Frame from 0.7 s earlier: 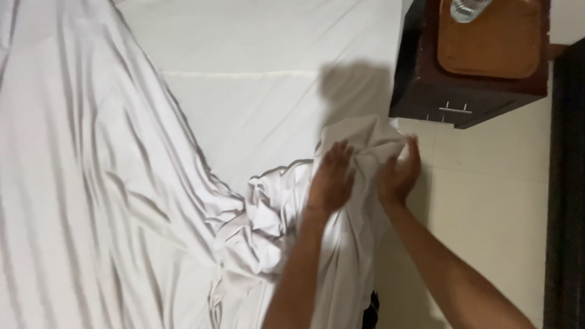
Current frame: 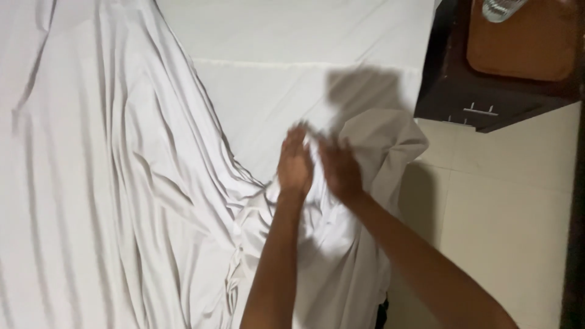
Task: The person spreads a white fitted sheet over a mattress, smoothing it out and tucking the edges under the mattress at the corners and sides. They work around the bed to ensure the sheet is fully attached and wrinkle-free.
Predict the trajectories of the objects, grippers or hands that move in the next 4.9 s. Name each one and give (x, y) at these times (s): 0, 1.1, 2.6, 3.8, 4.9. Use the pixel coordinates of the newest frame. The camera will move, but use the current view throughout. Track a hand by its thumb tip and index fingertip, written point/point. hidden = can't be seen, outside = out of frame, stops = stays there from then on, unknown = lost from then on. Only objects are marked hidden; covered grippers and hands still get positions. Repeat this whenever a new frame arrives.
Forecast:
white fitted sheet: (201, 224) (202, 241) (285, 15) (274, 69) (249, 126)
left hand: (307, 145)/(301, 129) (335, 144)/(314, 124) outside outside (302, 20)/(291, 4)
right hand: (322, 158)/(319, 145) (362, 106)/(377, 81) outside outside (309, 14)/outside

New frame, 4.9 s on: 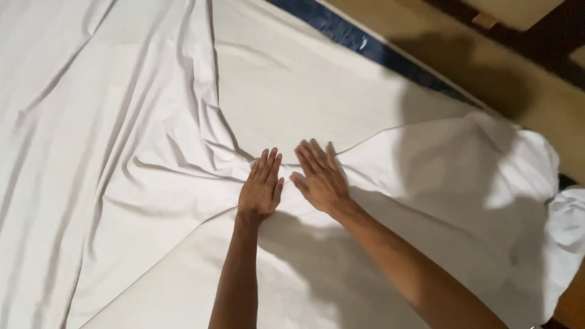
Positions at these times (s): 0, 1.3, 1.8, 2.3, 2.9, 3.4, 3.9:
white fitted sheet: (201, 215) (270, 154) (257, 160) (265, 163) (280, 152) (298, 150) (207, 172)
left hand: (281, 178)/(278, 154) (368, 14)/outside (365, 43)/(360, 11) (401, 104)/(407, 67) (429, 41)/(434, 11) (442, 44)/(429, 8) (454, 142)/(441, 116)
right hand: (291, 175)/(299, 146) (384, 30)/outside (382, 49)/(387, 21) (430, 116)/(445, 79) (534, 114)/(553, 81) (530, 101)/(544, 72) outside

